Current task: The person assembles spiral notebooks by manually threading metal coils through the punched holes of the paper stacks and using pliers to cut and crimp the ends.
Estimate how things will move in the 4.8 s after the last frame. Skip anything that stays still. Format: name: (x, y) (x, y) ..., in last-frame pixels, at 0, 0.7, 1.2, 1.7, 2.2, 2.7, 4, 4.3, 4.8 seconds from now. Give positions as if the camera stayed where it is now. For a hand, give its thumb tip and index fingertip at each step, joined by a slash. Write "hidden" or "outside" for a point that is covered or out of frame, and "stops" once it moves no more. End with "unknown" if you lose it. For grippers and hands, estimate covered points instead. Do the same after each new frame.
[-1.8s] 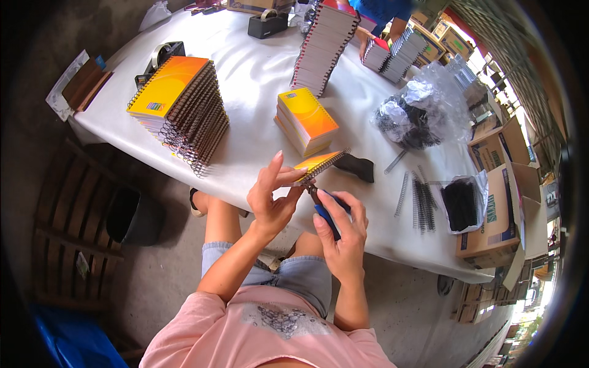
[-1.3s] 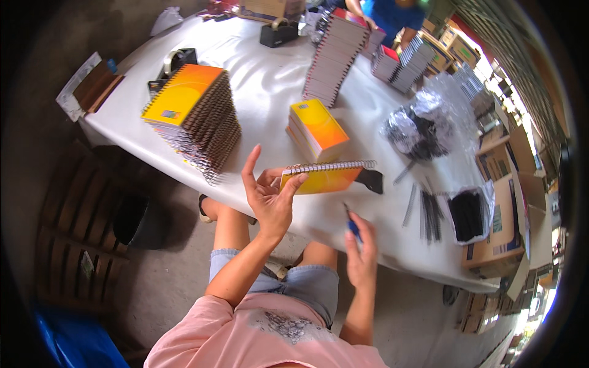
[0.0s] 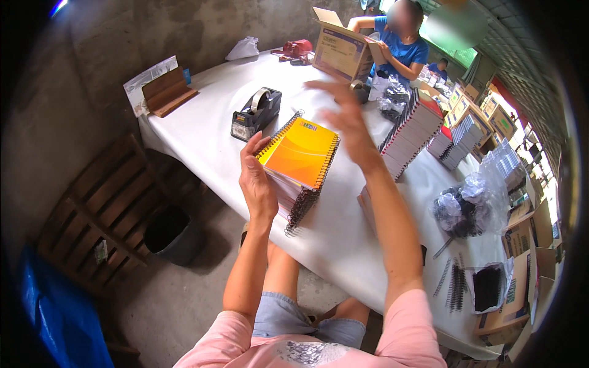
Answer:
yellow-orange notebook: hidden (387, 205) (378, 241) (361, 251) (357, 253) (359, 254) (367, 262) stops
black rubber pad: (422, 255) (422, 255) (422, 255) (422, 255) (422, 255) (422, 255) (399, 262) (409, 260) (404, 257)
black spiral coil: hidden hidden hidden (447, 245) (409, 265) (394, 276) (402, 285) (394, 280) (384, 266)
left hand: (245, 156)/(260, 135) (191, 252)/(184, 191) (398, 267)/(406, 237) (392, 268)/(380, 249) (382, 267)/(371, 252) (385, 267)/(378, 246) (386, 278)/(370, 254) (383, 278)/(370, 253) (378, 268)/(363, 233)
right hand: (319, 119)/(309, 81) (399, 209)/(406, 204) (404, 244)/(407, 240) (442, 240)/(448, 238) (406, 268)/(405, 259) (397, 275)/(391, 271) (396, 267)/(392, 259) (398, 263)/(393, 253) (391, 256)/(388, 244)

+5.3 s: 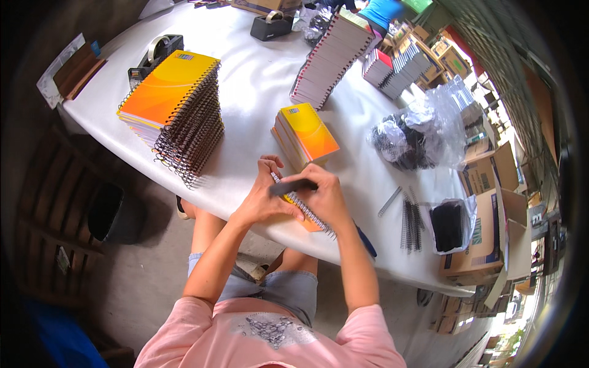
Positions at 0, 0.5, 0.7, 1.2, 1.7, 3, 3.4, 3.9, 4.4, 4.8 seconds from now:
yellow-orange notebook: (300, 208) (302, 198) (301, 185) (297, 190) (297, 179) (172, 89) (168, 83) stops
yellow-orange notebook: (309, 132) (309, 132) (309, 132) (309, 132) (309, 132) (309, 132) (309, 132) (314, 157) (292, 192) (287, 193)
blue-handled pliers: (365, 241) (365, 241) (354, 239) (312, 230) (297, 245) (349, 242) stops
black rubber pad: (294, 187) (347, 190) stops
black spiral coil: (305, 208) (304, 189) (303, 182) (301, 187) (305, 183) (146, 77) stops
black spiral coil: (389, 201) (389, 201) (389, 201) (389, 201) (389, 201) (389, 201) (389, 201) (389, 201) (389, 201) (371, 189)
left hand: (302, 219)/(274, 171) (282, 187)/(277, 180) (289, 192)/(282, 185) (284, 192)/(257, 159) (274, 196)/(246, 179) (142, 83)/(143, 71) (72, 125)/(83, 101) (323, 215)/(321, 173) (321, 205)/(301, 185) (313, 205)/(298, 187)
right hand: (303, 192)/(290, 179) (352, 224)/(371, 200) (348, 243)/(361, 229) (301, 233)/(309, 206) (309, 238)/(292, 219) (194, 51)/(197, 51) (284, 77)/(295, 68) (338, 165)/(342, 158) (394, 195)/(406, 190) (368, 197)/(370, 182)

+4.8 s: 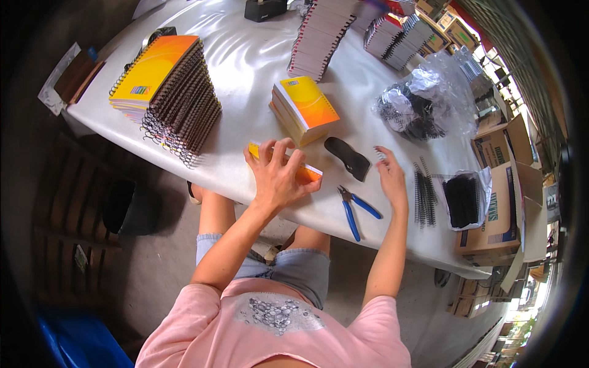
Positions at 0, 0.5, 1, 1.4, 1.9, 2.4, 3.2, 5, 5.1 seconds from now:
yellow-orange notebook: (287, 165) (287, 163) (287, 164) (295, 176) (297, 177) (300, 176) (300, 177) (250, 126) (239, 126)
black rubber pad: (348, 157) (348, 157) (348, 157) (356, 154) (344, 171) (341, 171) (300, 146) hidden hidden
black spiral coil: (378, 158) (332, 178) (328, 184) (331, 193) (325, 189) (321, 185) (304, 171) (261, 90) (247, 87)
left hand: (316, 176)/(298, 158) (317, 177)/(300, 159) (316, 184)/(300, 160) (319, 190)/(294, 166) (316, 192)/(294, 166) (314, 188)/(290, 154) (310, 187)/(277, 142) (174, 136)/(173, 109) (158, 137)/(157, 108)
right hand: (375, 166)/(377, 151) (333, 177)/(328, 169) (332, 185)/(327, 163) (357, 169)/(353, 149) (334, 176)/(325, 163) (327, 167)/(320, 155) (311, 152)/(303, 145) (339, 160)/(357, 111) (338, 146)/(356, 94)

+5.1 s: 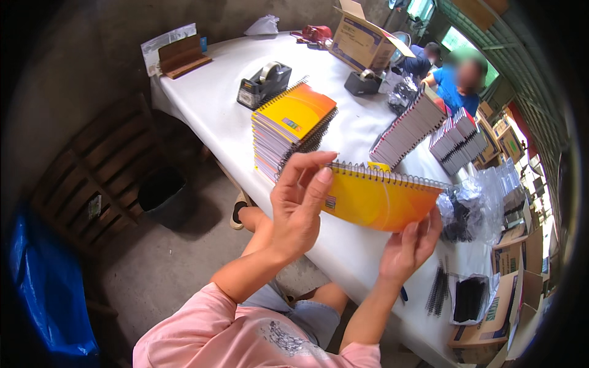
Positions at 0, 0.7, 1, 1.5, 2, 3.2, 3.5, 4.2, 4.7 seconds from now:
yellow-orange notebook: (379, 197) (296, 108) (304, 113) (293, 106) stops
yellow-orange notebook: (379, 167) (379, 167) (379, 167) (379, 167) (386, 192) (365, 234) (361, 235) (365, 233) (368, 250)
black spiral coil: (388, 175) (312, 132) (321, 130) (312, 120) stops
black spiral coil: hidden hidden hidden hidden hidden (442, 264) (398, 255) (384, 258) (383, 282)
left hand: (325, 176)/(327, 156) (253, 107)/(264, 93) (264, 101)/(271, 90) (230, 110)/(236, 83) (372, 221)/(376, 203) (373, 253)/(369, 229) (372, 252)/(364, 231) (376, 258)/(368, 229) (373, 263)/(363, 236)
right hand: (413, 228)/(429, 197) (293, 98)/(295, 57) (355, 92)/(330, 87) (336, 102)/(344, 94) (394, 202)/(398, 204) (445, 272)/(448, 258) (399, 260)/(403, 243) (386, 254)/(386, 242) (409, 251)/(410, 240)

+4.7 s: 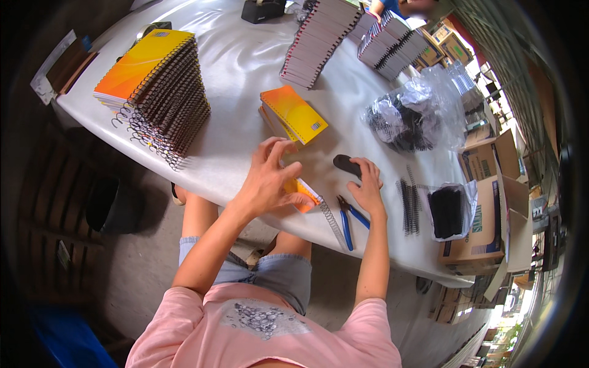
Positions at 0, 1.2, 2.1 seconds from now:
black rubber pad: (350, 166) (338, 188) (325, 160)
black spiral coil: (331, 223) (317, 197) (301, 184)
left hand: (312, 203)/(289, 174) (308, 200)/(290, 171) (301, 190)/(277, 154)
right hand: (358, 173)/(355, 160) (329, 186)/(325, 175) (336, 164)/(334, 154)

